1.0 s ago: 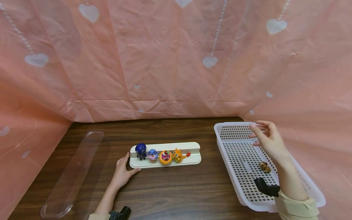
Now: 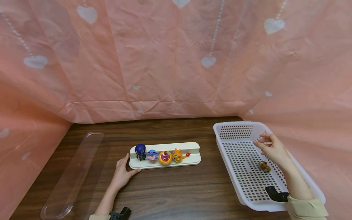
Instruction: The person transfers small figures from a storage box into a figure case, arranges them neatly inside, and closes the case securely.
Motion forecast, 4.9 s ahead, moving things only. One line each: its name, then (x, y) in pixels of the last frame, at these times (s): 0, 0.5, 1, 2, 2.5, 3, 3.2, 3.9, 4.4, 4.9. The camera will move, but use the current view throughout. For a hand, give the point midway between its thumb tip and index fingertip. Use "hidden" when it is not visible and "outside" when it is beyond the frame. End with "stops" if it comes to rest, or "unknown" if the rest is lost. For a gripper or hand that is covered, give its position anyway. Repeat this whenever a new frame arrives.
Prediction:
small brown figurine: (265, 166) (265, 166) (265, 166) hidden hidden (259, 157) (258, 152) (246, 133) (228, 128) (216, 129)
right hand: (260, 138) (266, 144) (267, 151) unknown

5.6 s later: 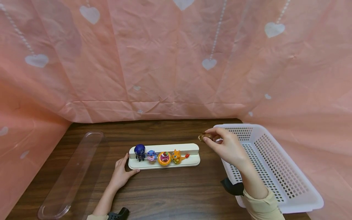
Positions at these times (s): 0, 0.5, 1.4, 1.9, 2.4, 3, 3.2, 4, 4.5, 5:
small brown figurine: (203, 137) (192, 144) (192, 149) (192, 153) (193, 156) stops
right hand: (207, 136) (197, 142) (194, 149) (195, 153) (194, 155) (194, 156) (195, 155) (200, 156) (200, 159) (198, 155)

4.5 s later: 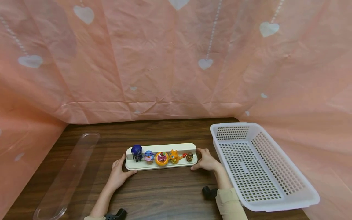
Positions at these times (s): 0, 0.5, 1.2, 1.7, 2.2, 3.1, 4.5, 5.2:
clear plastic case lid: (68, 177) (68, 177) (68, 177) (68, 177) (68, 177) (75, 170) (149, 132) (164, 135)
left hand: (133, 162) (133, 162) (133, 162) (122, 157) (81, 167) (71, 183) (130, 138) (147, 137)

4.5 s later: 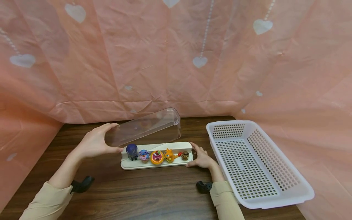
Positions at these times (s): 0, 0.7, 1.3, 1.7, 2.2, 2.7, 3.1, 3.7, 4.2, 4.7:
clear plastic case lid: (143, 130) (159, 134) (164, 138) (164, 141) (164, 146) (162, 148) (162, 150) stops
left hand: (124, 137) (141, 135) (147, 138) (147, 141) (148, 146) stops

